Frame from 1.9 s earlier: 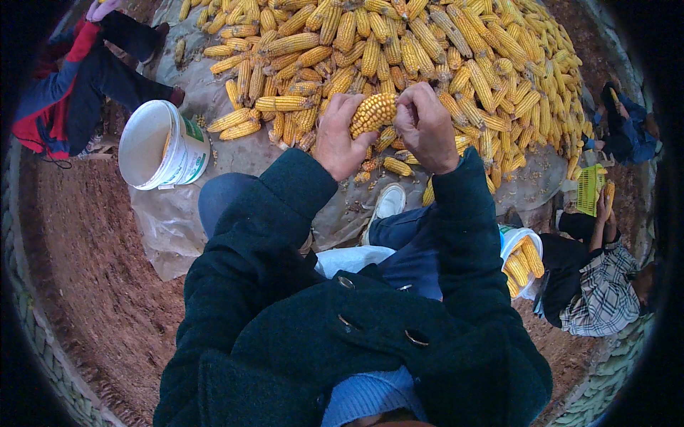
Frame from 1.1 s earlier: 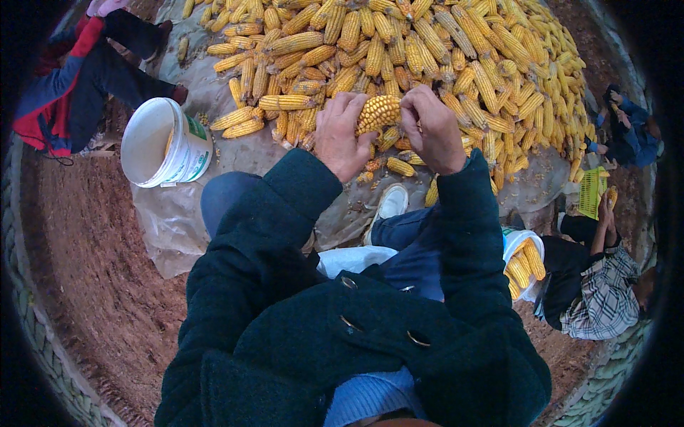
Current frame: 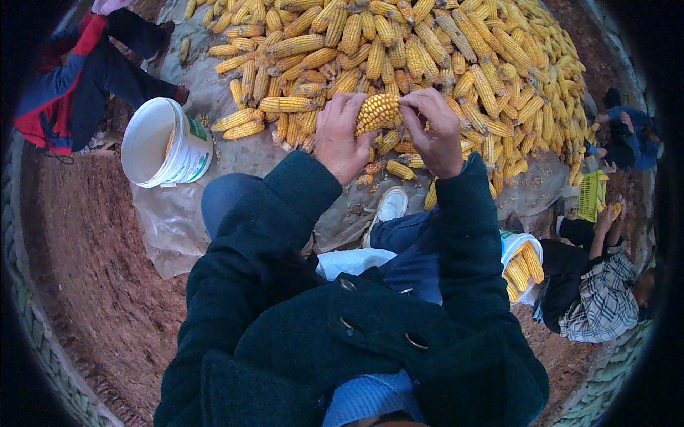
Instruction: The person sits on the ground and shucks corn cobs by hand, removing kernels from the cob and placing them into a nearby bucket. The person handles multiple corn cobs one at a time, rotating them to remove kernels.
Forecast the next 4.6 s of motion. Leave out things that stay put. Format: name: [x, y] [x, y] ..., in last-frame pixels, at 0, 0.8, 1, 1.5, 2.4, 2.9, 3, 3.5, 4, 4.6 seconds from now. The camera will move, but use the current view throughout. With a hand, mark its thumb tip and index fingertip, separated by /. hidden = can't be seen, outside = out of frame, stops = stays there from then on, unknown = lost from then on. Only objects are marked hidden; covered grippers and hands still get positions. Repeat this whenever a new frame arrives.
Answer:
yellow corn cob: [376, 112] [363, 104] [356, 100] [370, 108] [367, 105] [375, 111] [377, 113] stops
left hand: [371, 135]/[367, 98] [370, 127]/[353, 96] [367, 122]/[347, 93] [379, 131]/[366, 97] [379, 127]/[373, 100] [381, 136]/[374, 98] [380, 136]/[374, 99] [381, 141]/[380, 102] [376, 134]/[372, 95] unknown
right hand: [405, 109]/[403, 100] [402, 116]/[411, 118] [385, 144]/[394, 140] [409, 107]/[406, 93] [407, 114]/[411, 118] [407, 108]/[401, 101] [408, 108]/[402, 102] [411, 108]/[409, 108] [410, 104]/[407, 102] [415, 107]/[409, 107]

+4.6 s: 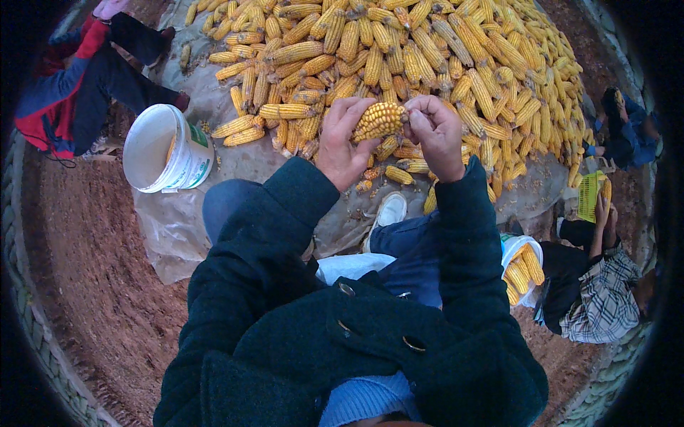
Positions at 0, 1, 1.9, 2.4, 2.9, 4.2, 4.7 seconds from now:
yellow corn cob: [378, 121] [378, 119] [370, 115] [355, 106] [370, 117] [359, 109] [370, 116]
right hand: [411, 112]/[405, 112] [405, 111]/[403, 111] [421, 103]/[414, 105] [392, 129]/[384, 129] [401, 113]/[394, 107] [387, 135]/[390, 137] [400, 115]/[396, 105]

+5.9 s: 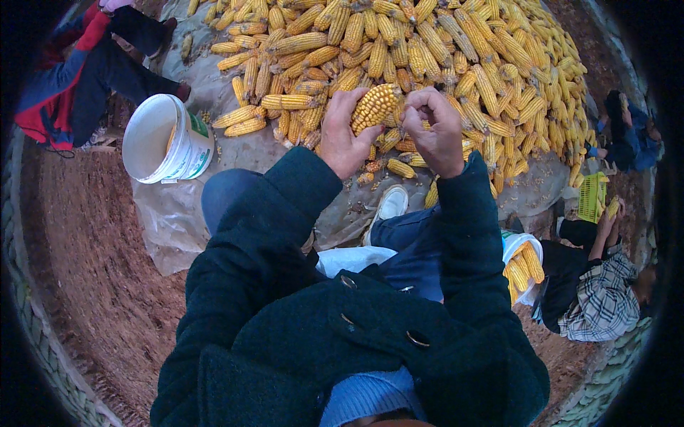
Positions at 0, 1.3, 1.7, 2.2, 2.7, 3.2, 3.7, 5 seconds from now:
yellow corn cob: [374, 107] [380, 110] [382, 112] [379, 111] [382, 114] [361, 103] [364, 104] [389, 121]
left hand: [377, 130]/[365, 93] [363, 128]/[373, 95] [375, 131]/[374, 96] [375, 131]/[372, 96] [381, 133]/[378, 99] [366, 104]/[358, 84] [372, 111]/[363, 84] [392, 137]/[392, 105]
right hand: [410, 110]/[411, 110] [408, 109]/[406, 109] [415, 102]/[409, 101] [414, 101]/[407, 102] [415, 105]/[411, 106] [415, 112]/[416, 116] [396, 125]/[388, 116] [424, 101]/[419, 101]

